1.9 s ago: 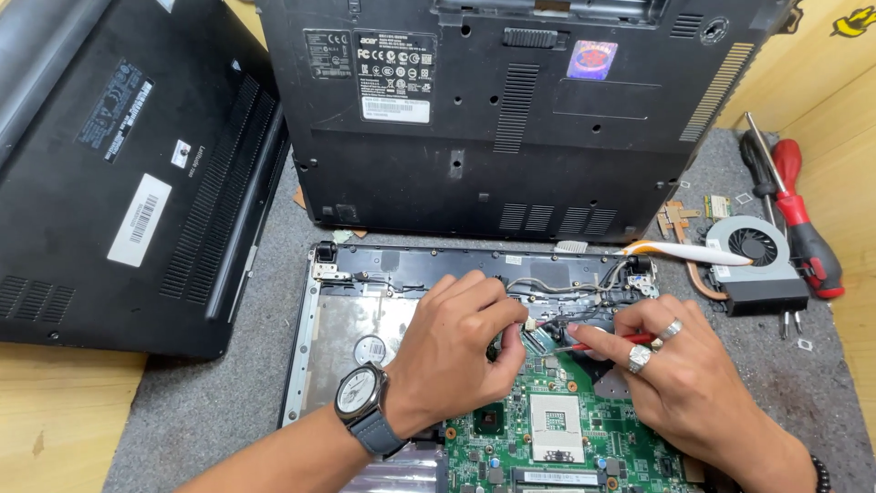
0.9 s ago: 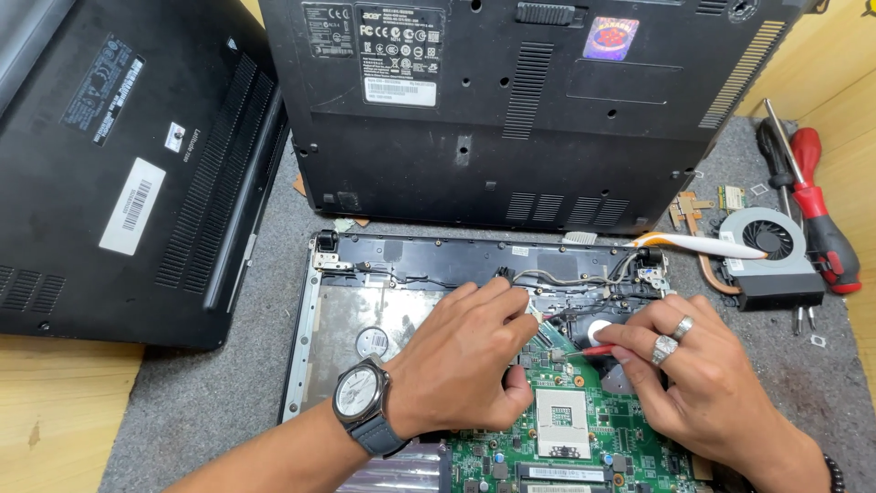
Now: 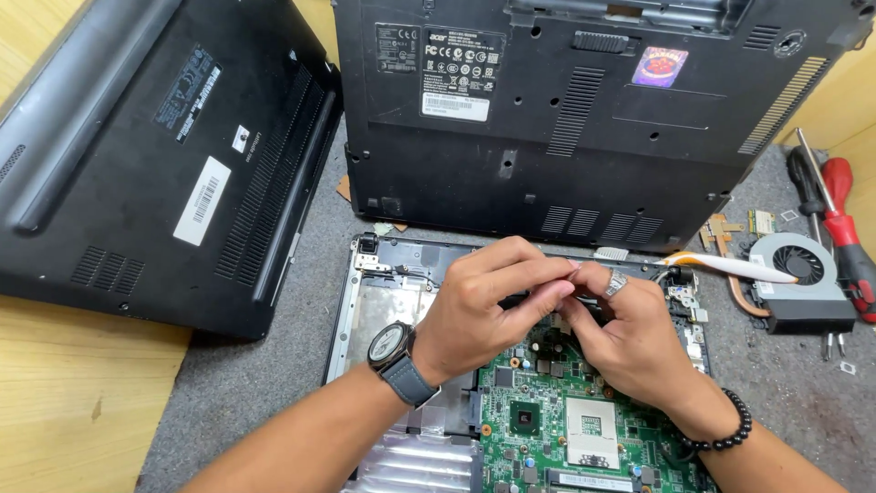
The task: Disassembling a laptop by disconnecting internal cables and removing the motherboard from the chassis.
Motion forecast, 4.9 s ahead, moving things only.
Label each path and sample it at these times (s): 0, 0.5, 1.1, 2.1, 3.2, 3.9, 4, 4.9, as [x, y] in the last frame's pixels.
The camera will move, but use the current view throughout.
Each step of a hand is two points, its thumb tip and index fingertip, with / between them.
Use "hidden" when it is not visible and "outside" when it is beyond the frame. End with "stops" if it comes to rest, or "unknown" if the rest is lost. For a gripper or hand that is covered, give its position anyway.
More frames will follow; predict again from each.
left hand: [566, 286]/[573, 268] [570, 288]/[571, 275] [571, 293]/[573, 274] [570, 295]/[567, 293] [575, 306]/[576, 281] [569, 302]/[587, 281] [567, 300]/[588, 284] [574, 300]/[561, 297]
right hand: [557, 295]/[550, 291] [551, 296]/[544, 287] [559, 297]/[539, 276] [550, 308]/[552, 247] [558, 303]/[559, 247] stops

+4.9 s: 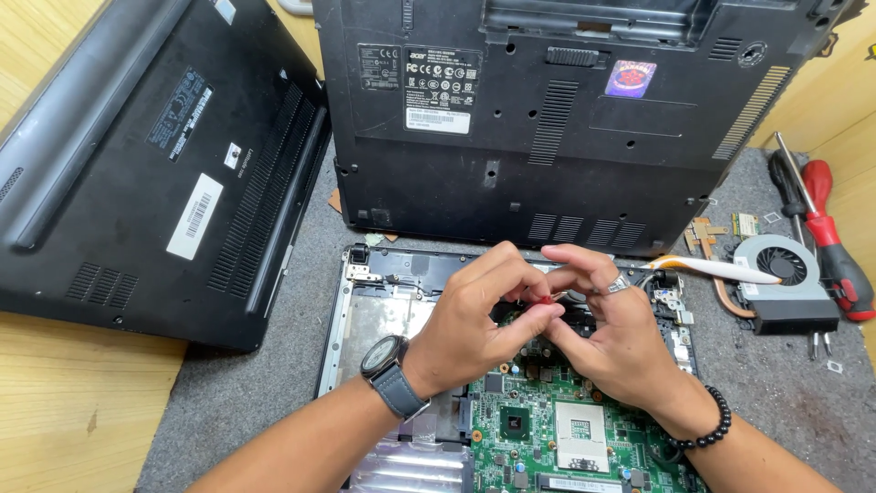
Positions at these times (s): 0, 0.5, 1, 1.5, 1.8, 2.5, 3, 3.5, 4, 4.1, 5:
small red precision screwdriver: [545, 299] [550, 301] [552, 299] [549, 293] [540, 300] [535, 287] [522, 290] [528, 308] [531, 312] stops
left hand: [556, 305]/[544, 302] [559, 308]/[552, 303] [551, 301]/[562, 291] [550, 300]/[561, 286] [561, 308]/[539, 303] [541, 291]/[549, 284] [522, 281]/[530, 280] [535, 298]/[531, 314] stops
right hand: [540, 313]/[546, 252] [546, 312]/[530, 266] [545, 307]/[528, 266] [544, 307]/[526, 265] [537, 313]/[528, 260] [533, 313]/[522, 265] [594, 296]/[581, 260] [803, 339]/[756, 312] [777, 326]/[740, 321] [770, 324]/[738, 324] [851, 340]/[806, 345]

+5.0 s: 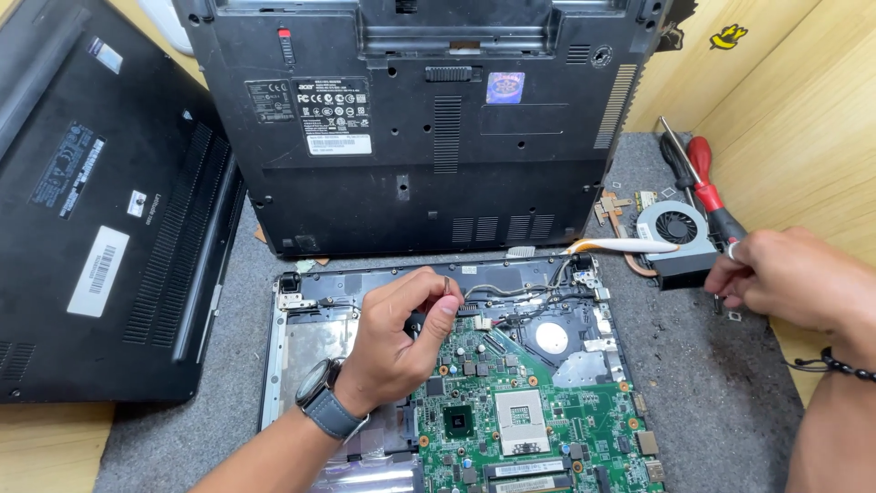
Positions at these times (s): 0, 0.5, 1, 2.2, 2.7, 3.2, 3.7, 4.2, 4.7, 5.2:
small red precision screwdriver: [453, 312] [452, 312] [443, 328] outside outside outside outside outside outside outside
left hand: [453, 299]/[454, 311] [454, 299]/[455, 310] [454, 304]/[444, 326] outside outside outside outside outside outside outside
right hand: [745, 288]/[712, 299] [708, 303]/[686, 322] [677, 300]/[661, 315] outside outside outside outside outside outside outside

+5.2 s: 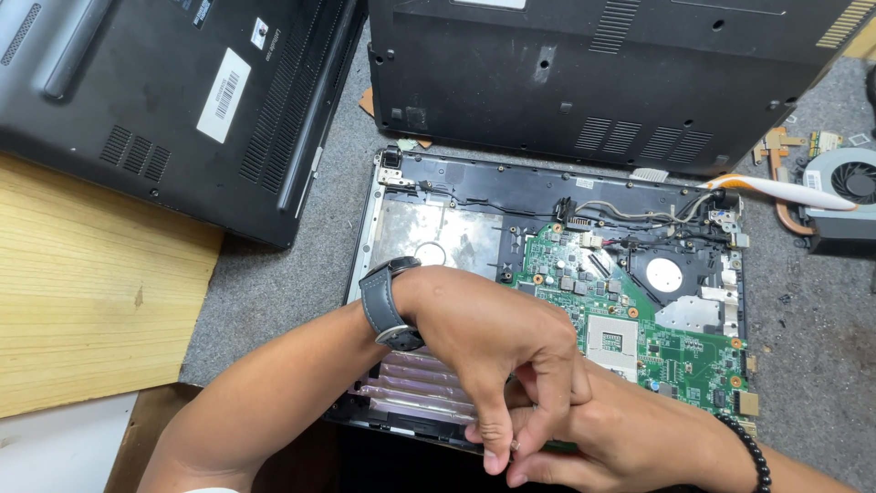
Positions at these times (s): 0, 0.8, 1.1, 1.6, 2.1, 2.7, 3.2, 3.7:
small red precision screwdriver: [515, 445] [522, 434] [526, 434] [520, 439] [525, 430] [519, 457] [519, 467] [520, 467]
left hand: [496, 478]/[517, 468] [503, 468]/[529, 461] [503, 468]/[531, 461] [506, 468]/[524, 461] [511, 461]/[532, 456] [504, 478]/[528, 479] [506, 477]/[538, 486] [502, 478]/[537, 484]
right hand: [516, 465]/[490, 450] [520, 456]/[487, 431] [519, 452]/[484, 426] [522, 453]/[472, 424] [525, 443]/[475, 428] [518, 461]/[470, 446] [520, 458]/[476, 452] [520, 455]/[487, 455]

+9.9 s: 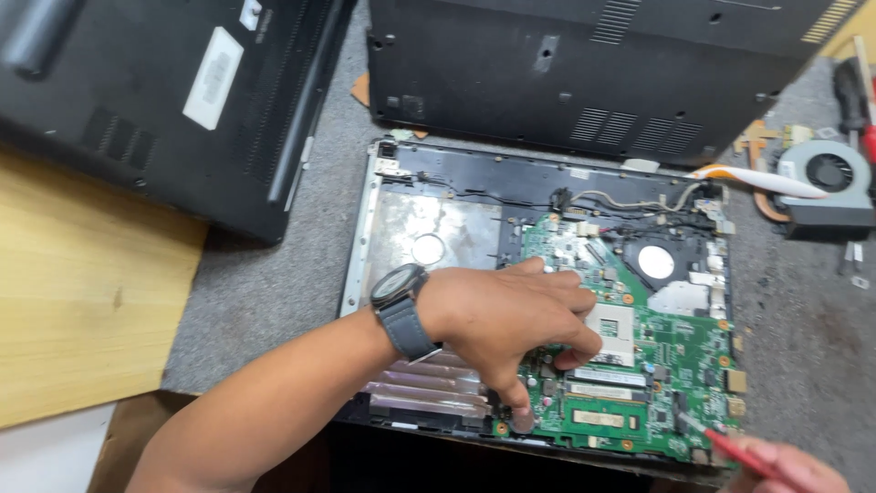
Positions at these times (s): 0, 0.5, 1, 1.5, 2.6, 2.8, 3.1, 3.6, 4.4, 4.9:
small red precision screwdriver: [739, 453] outside outside [756, 486] [751, 487] [746, 484] outside outside [806, 481] [771, 480]
left hand: [521, 424]/[545, 365] [525, 416]/[546, 367] [533, 417]/[548, 359] [540, 415]/[554, 361] [546, 414]/[625, 374] [544, 415]/[622, 377] [547, 416]/[626, 374] [546, 419]/[625, 375] [546, 415]/[626, 371] [535, 420]/[622, 373]
right hand: [813, 475]/[795, 442] outside outside outside/[756, 462] [766, 486]/[754, 468] [750, 485]/[742, 470] outside [832, 489]/[812, 484] [802, 473]/[820, 468] [743, 472]/[770, 455]

